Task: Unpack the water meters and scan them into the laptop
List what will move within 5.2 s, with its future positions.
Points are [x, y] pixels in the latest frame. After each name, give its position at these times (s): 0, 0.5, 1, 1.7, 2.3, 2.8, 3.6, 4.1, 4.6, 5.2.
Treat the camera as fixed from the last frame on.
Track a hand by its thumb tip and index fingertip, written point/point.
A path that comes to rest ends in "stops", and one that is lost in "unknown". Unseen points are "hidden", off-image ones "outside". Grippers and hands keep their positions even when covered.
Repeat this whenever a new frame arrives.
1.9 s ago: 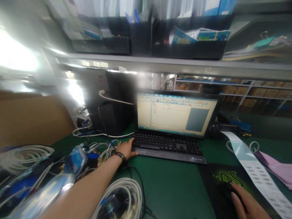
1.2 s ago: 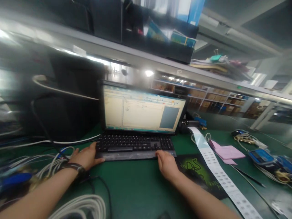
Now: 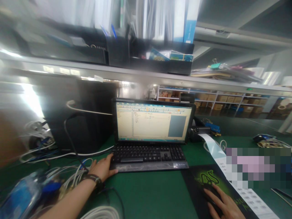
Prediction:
black computer mouse: [211, 193] [211, 192] [211, 192] hidden hidden [207, 189] [213, 191] [213, 192] [215, 194] [215, 195]
right hand: [210, 204]/[207, 190] [210, 204]/[207, 190] [209, 203]/[206, 189] [198, 173]/[193, 167] [184, 155]/[181, 155] [199, 176]/[199, 170] [209, 198]/[207, 185] [209, 198]/[207, 185] [211, 201]/[209, 186] [212, 203]/[209, 189]

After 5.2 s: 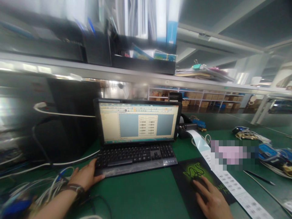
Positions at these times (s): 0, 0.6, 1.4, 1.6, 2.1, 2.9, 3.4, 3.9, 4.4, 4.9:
right hand: [198, 194]/[195, 182] [198, 195]/[195, 182] [195, 194]/[193, 182] [195, 194]/[193, 182] [195, 194]/[193, 183] [175, 155]/[172, 154] [173, 148]/[170, 149] [183, 163]/[183, 160] [195, 191]/[193, 179] [196, 190]/[192, 180]

